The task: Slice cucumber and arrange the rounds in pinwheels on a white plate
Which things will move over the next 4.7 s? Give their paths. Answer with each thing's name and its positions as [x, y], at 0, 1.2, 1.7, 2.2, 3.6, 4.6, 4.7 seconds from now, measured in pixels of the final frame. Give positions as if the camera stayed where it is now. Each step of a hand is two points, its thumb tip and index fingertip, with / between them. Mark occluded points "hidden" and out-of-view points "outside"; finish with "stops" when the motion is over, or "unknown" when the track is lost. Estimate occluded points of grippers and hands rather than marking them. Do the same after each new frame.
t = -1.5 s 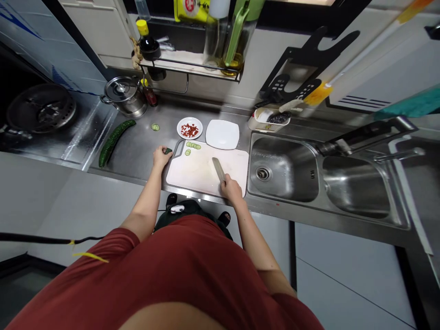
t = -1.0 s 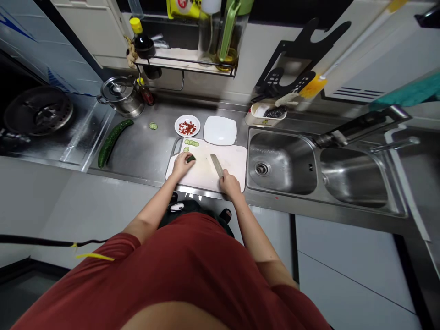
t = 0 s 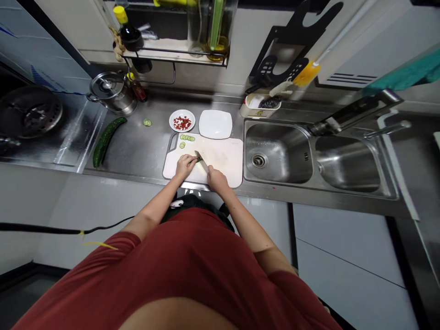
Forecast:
kitchen knife with black handle: [206, 169] [205, 168] [203, 166] [200, 160] [203, 166] stops
right hand: [210, 174]/[209, 171] [210, 176]/[207, 172] [208, 174]/[205, 170] [205, 169]/[201, 164] [208, 174]/[205, 171] stops

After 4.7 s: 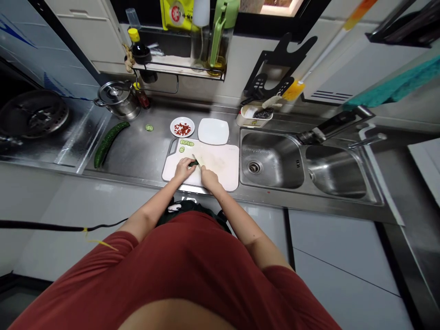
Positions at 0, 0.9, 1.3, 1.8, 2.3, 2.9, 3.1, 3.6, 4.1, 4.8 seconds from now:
kitchen knife with black handle: [201, 168] [202, 169] [202, 170] [202, 171] [205, 180] [208, 178] [214, 172] [206, 175] stops
short dark green cucumber stub: [192, 163] [161, 145] stops
left hand: [194, 166]/[196, 162] [165, 146]/[162, 144] [166, 148]/[161, 144] [191, 155]/[190, 152] [197, 171]/[194, 170] [195, 163]/[195, 160] [191, 160]/[191, 158] stops
right hand: [205, 175]/[202, 171] [208, 180]/[205, 175] [208, 179]/[205, 175] [208, 178]/[205, 175] [207, 180]/[207, 180] [212, 179]/[211, 179] [218, 177]/[218, 176] [211, 180]/[210, 180] stops

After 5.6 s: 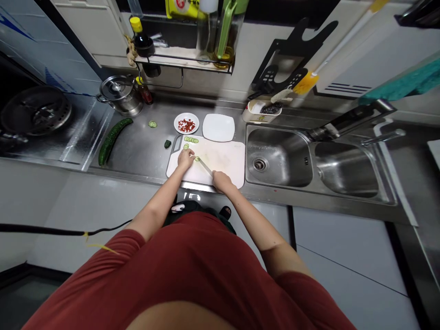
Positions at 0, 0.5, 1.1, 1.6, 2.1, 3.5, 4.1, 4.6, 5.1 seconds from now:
kitchen knife with black handle: [210, 171] [209, 169] [209, 169] [208, 169] [213, 174] [227, 172] [228, 175] [223, 173] [214, 175]
thin cucumber round: [197, 159] [197, 159] [197, 159] [197, 159] [198, 158] hidden hidden [186, 149] [186, 149]
thin cucumber round: [197, 141] [197, 141] [197, 141] [197, 141] [197, 141] [197, 141] [197, 140] [203, 158] [202, 159]
left hand: [194, 157]/[193, 155] [194, 156]/[193, 155] [194, 157]/[193, 154] [194, 156]/[194, 154] [197, 160]/[197, 157] [194, 143]/[196, 138] [195, 141]/[198, 140] [200, 158]/[201, 155] [198, 157]/[198, 155]
right hand: [217, 179]/[213, 178] [215, 175]/[212, 175] [214, 175]/[211, 175] [214, 175]/[211, 175] [219, 181]/[217, 180] [230, 180]/[229, 179] [231, 182]/[231, 182] [226, 180]/[226, 175] [220, 183]/[217, 178]

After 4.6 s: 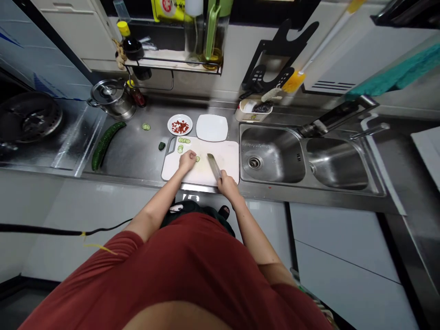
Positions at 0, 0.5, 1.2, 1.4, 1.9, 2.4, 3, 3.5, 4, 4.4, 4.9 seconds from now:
kitchen knife with black handle: [217, 173] [209, 175] [206, 173] [205, 172] [204, 170] [204, 171] [204, 169] [204, 171] [209, 177] [223, 172] [223, 171]
right hand: [221, 180]/[220, 175] [215, 182]/[212, 178] [212, 185]/[208, 180] [210, 183]/[207, 179] [209, 181]/[206, 176] [209, 180]/[206, 175] [210, 179]/[207, 174] [211, 181]/[208, 176] [214, 184]/[212, 180] [226, 180]/[225, 177] [225, 179]/[224, 175]

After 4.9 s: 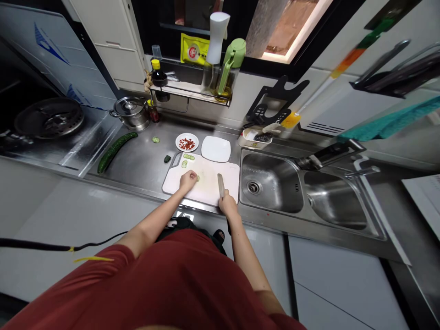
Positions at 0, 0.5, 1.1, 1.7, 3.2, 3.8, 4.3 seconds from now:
kitchen knife with black handle: [222, 191] [222, 191] [221, 189] [221, 189] [209, 188] [206, 187] [206, 185]
thin cucumber round: [197, 178] [184, 167] hidden hidden [183, 167] stops
thin cucumber round: [192, 158] [192, 158] [192, 158] [192, 157] [201, 173] stops
left hand: [197, 178]/[196, 177] [180, 168]/[180, 165] [187, 162]/[188, 158] [192, 159]/[193, 157] [196, 172]/[197, 168] stops
right hand: [224, 199]/[223, 195] [223, 199]/[224, 194] [223, 198]/[223, 194] [223, 198]/[223, 193] [213, 197]/[212, 193] [210, 195]/[208, 191] [210, 194]/[208, 189]

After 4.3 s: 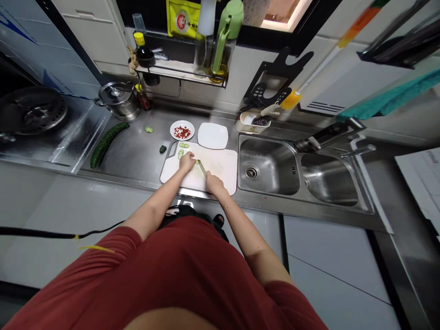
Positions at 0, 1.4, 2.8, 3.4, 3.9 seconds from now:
kitchen knife with black handle: [205, 173] [205, 173] [206, 174] [210, 181] [224, 176]
right hand: [209, 182]/[207, 177] [209, 180]/[206, 176] [210, 183]/[207, 178] [214, 189]/[213, 184] [226, 183]/[227, 179]

